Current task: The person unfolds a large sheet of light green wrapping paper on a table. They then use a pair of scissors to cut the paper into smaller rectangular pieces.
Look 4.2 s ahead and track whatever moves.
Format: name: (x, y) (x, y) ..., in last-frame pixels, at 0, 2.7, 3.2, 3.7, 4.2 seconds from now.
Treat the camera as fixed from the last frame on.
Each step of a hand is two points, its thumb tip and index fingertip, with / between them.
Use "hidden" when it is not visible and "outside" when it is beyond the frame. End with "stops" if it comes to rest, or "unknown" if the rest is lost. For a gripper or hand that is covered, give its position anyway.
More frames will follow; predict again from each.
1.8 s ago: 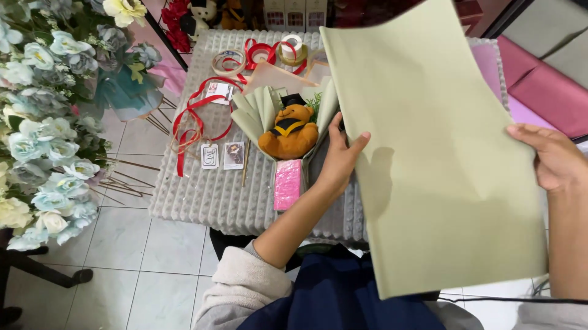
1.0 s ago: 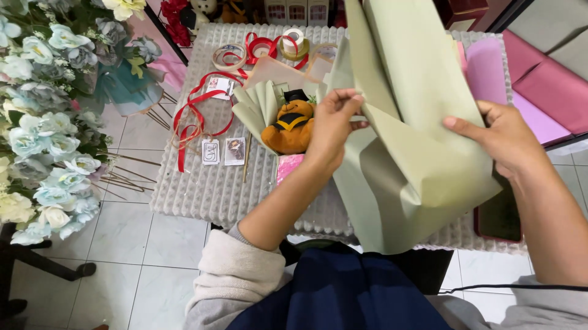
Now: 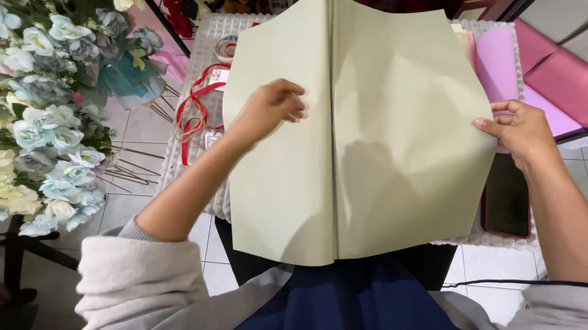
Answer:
light green wrapping paper sheet: (345, 138) (333, 118) (333, 119) (329, 110) (342, 99)
light green wrapping paper sheet: hidden hidden hidden outside (554, 109)
left hand: (297, 101)/(303, 95) (429, 180)/(463, 168) (460, 206)/(480, 184) (462, 209)/(477, 183) (545, 144)/(550, 138)

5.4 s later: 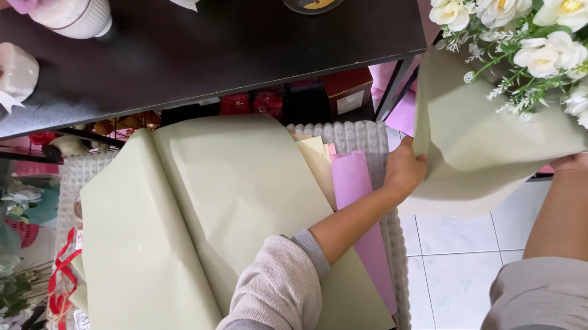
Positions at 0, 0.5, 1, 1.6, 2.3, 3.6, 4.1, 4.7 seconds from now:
light green wrapping paper sheet: (211, 229) (211, 229) (211, 229) (211, 229) (211, 229) (211, 229) (211, 229) (229, 242)
light green wrapping paper sheet: (487, 133) (499, 133) (491, 134) (499, 141) (485, 126) (475, 87) (462, 120) (488, 94)
left hand: (423, 158)/(416, 145) (421, 182)/(433, 160) (426, 119)/(441, 100) (450, 127)/(429, 97) (358, 313)/(378, 297) (312, 314)/(324, 298) (318, 287)/(329, 276) outside/(278, 325)

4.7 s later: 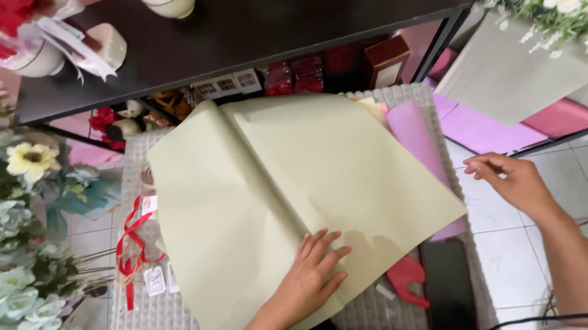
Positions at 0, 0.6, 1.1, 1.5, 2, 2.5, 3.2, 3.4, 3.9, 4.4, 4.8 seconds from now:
light green wrapping paper sheet: (285, 197) (308, 170) (282, 242) (259, 263) (276, 243) (270, 255) (315, 242) (313, 245) (328, 244) (334, 242) (326, 243)
graduation teddy bear bouquet: hidden hidden hidden outside outside outside outside outside outside (150, 287) (174, 238)
left hand: (342, 274)/(347, 251) (159, 321)/(149, 302) outside/(175, 296) outside/(197, 311) (199, 321)/(193, 292) (198, 316)/(197, 302) (248, 264)/(250, 245) (245, 271)/(250, 250) (229, 301)/(205, 283) (203, 296)/(152, 288) (221, 297)/(208, 284)
right hand: (475, 166)/(467, 164) (465, 164)/(473, 158) (418, 229)/(429, 215) outside (330, 297)/(339, 281) (315, 290)/(324, 268) (362, 265)/(384, 240) (361, 270)/(364, 252) (381, 276)/(384, 255) (387, 277)/(391, 254) (377, 274)/(382, 252)

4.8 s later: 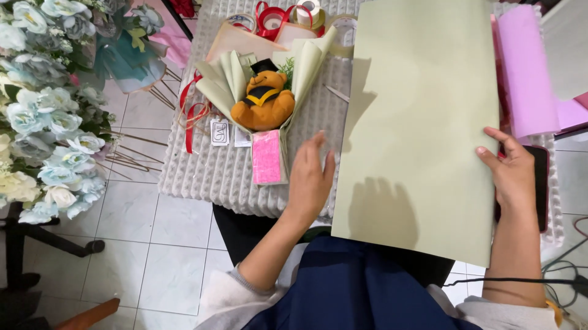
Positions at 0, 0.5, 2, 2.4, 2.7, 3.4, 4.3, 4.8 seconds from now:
light green wrapping paper sheet: (418, 128) (417, 122) (424, 117) (397, 114) (401, 108) (401, 107) (396, 111) (397, 110)
black-handled scissors: (338, 93) (338, 93) (451, 106) (503, 176) (471, 203) (474, 212) stops
left hand: (327, 151)/(318, 134) (350, 114)/(347, 122) (361, 97)/(361, 105) (344, 90)/(329, 95) (341, 83)/(333, 96) (345, 82)/(332, 94) (345, 86)/(333, 89) (341, 86)/(334, 88)
right hand: (478, 150)/(488, 129) (477, 143)/(504, 122) (448, 100)/(445, 93) (503, 157)/(506, 143) (467, 193)/(479, 166) (452, 190)/(461, 196) (447, 195)/(462, 203) (453, 196)/(458, 200)

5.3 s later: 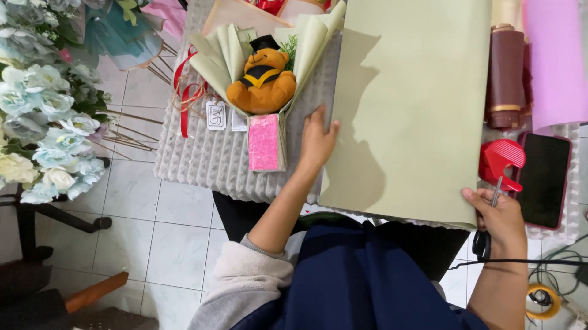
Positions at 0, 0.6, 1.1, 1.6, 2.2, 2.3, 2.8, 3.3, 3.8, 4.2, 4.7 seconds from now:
light green wrapping paper sheet: (409, 101) (409, 104) (406, 108) (406, 113) (401, 108) (400, 104) (395, 102) (393, 97) (396, 94) stops
black-handled scissors: (488, 218) (489, 226) (489, 236) (486, 236) (484, 225) (486, 229) (476, 224) (481, 223) (488, 224) (485, 217) (475, 224)
left hand: (336, 120)/(326, 105) (333, 132)/(334, 136) (335, 131)/(333, 135) (334, 129)/(333, 133) (330, 114)/(330, 121) (328, 114)/(327, 122) (324, 105)/(322, 112) (428, 214)/(432, 217) (432, 192)/(430, 198) (432, 193)/(430, 200) (436, 221)/(434, 236)
right hand: (466, 192)/(472, 194) (469, 193)/(471, 199) (462, 201)/(475, 207) (460, 200)/(472, 209) (458, 192)/(465, 200) (458, 199)/(462, 203) (446, 199)/(455, 200) (445, 196)/(449, 198) (454, 194)/(459, 196) (472, 187)/(477, 183) (449, 154)/(487, 131)

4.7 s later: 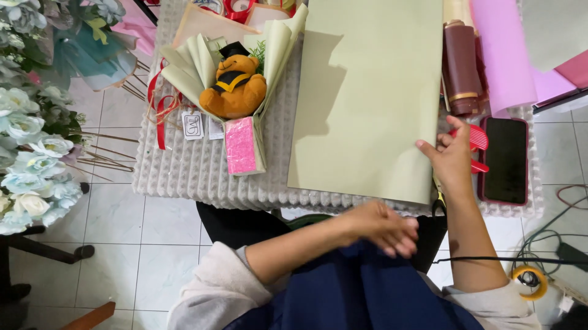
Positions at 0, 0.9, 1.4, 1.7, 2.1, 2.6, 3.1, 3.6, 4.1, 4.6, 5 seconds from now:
light green wrapping paper sheet: (367, 92) (373, 97) (373, 98) (371, 100) (371, 102) (376, 105) stops
left hand: (411, 205)/(412, 221) (316, 61)/(309, 73) (313, 65)/(310, 71) (316, 66)/(307, 72) (314, 68)/(306, 70) (311, 70)/(305, 81) (316, 76)/(311, 80) stops
right hand: (420, 143)/(451, 118) (427, 147)/(454, 126) (429, 145)/(454, 125) (426, 148)/(455, 128) (427, 148)/(452, 131) (423, 156)/(456, 125) (431, 163)/(460, 136) (435, 163)/(462, 138) stops

